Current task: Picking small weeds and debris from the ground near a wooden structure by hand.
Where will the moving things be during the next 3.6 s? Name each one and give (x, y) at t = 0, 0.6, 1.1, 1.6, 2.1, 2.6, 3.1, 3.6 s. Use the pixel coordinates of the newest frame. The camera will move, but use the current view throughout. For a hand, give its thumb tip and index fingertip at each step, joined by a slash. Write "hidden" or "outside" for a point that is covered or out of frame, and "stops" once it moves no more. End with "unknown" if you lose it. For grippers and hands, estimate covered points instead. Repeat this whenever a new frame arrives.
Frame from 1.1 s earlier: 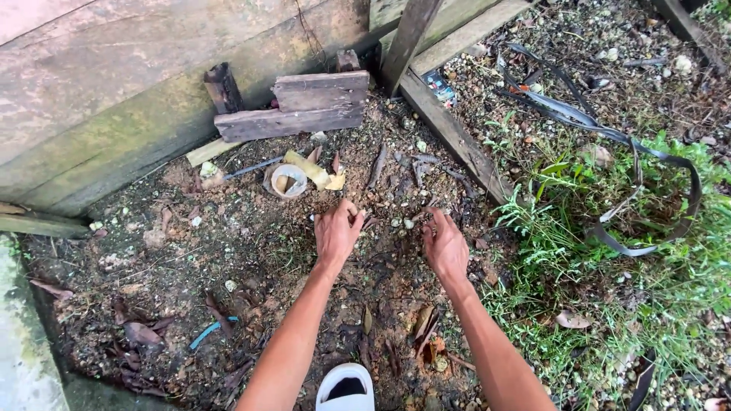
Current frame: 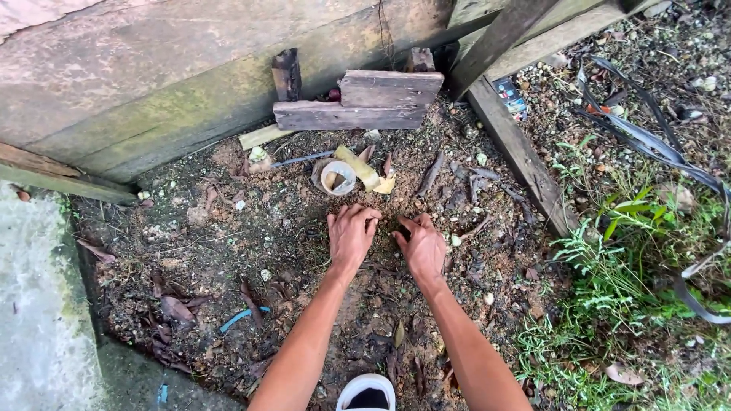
small tuft of weeds and debris: hidden hidden hidden (350, 247) (366, 235) (428, 211) (422, 214) (351, 235)
left hand: (373, 224)/(378, 219) (390, 226)/(396, 221) (413, 227)/(416, 220) (318, 226)/(324, 221) (331, 224)/(333, 218) (393, 195)/(391, 191) (376, 198)/(375, 201) (320, 230)/(312, 240)
right hand: (394, 240)/(397, 228) (410, 234)/(410, 235) (440, 235)/(441, 236) (349, 248)/(348, 246) (364, 239)/(362, 233) (436, 216)/(432, 210) (426, 217)/(424, 214) (353, 243)/(352, 239)

